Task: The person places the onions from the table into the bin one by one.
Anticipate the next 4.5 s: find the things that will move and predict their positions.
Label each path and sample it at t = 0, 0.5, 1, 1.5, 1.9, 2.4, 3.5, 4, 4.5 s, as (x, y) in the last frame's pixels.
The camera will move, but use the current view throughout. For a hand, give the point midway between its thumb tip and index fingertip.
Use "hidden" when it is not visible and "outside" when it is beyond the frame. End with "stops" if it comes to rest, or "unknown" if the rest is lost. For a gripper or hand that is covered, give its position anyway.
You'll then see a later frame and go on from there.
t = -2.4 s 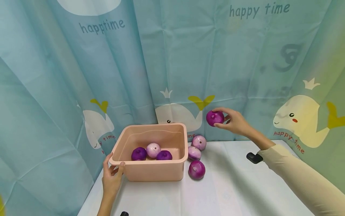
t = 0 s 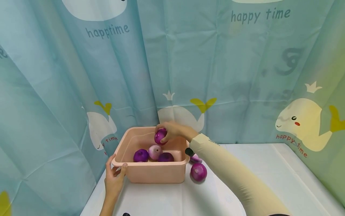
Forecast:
dark magenta onion: (161, 137) (161, 145) (173, 155) stops
round pale purple onion: (201, 145) (201, 145) (201, 145) (201, 145) (201, 145) (201, 145) (200, 144) (201, 145) (207, 136)
right hand: (158, 139) (156, 136) (160, 133) (179, 128) (193, 133) (201, 143) (199, 145) (200, 146) (206, 137)

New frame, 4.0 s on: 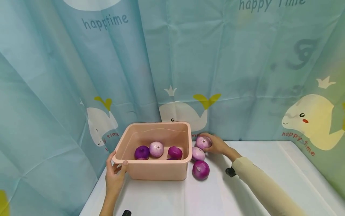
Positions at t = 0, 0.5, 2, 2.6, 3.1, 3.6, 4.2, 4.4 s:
round pale purple onion: (203, 143) (210, 134) (209, 125) (184, 122) (166, 128) (162, 133) hidden hidden
right hand: (202, 143) (209, 135) (208, 126) (182, 124) (163, 130) (159, 135) (161, 130) (166, 128)

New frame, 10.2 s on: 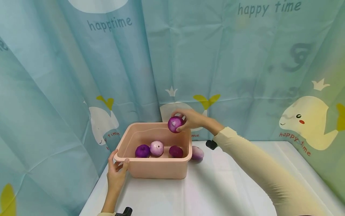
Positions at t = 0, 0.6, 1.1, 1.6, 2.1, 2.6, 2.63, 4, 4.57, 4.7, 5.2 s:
magenta onion with pale patch: (176, 124) (163, 133) (166, 153) stops
right hand: (174, 125) (161, 134) (157, 135) (159, 132) (174, 130) (195, 131) (196, 131) (198, 146) (194, 152) (194, 153) (196, 154)

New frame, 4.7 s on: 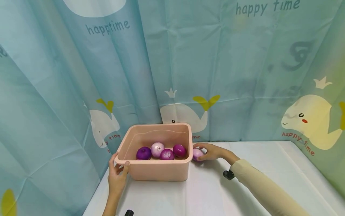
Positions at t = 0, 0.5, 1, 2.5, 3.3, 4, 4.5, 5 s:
flattish pale purple onion: (198, 155) (199, 155) (200, 155) (213, 129) (202, 125) (168, 128) (159, 134) (162, 146)
right hand: (195, 154) (197, 155) (197, 156) (210, 130) (200, 126) (166, 132) (159, 138) (157, 138)

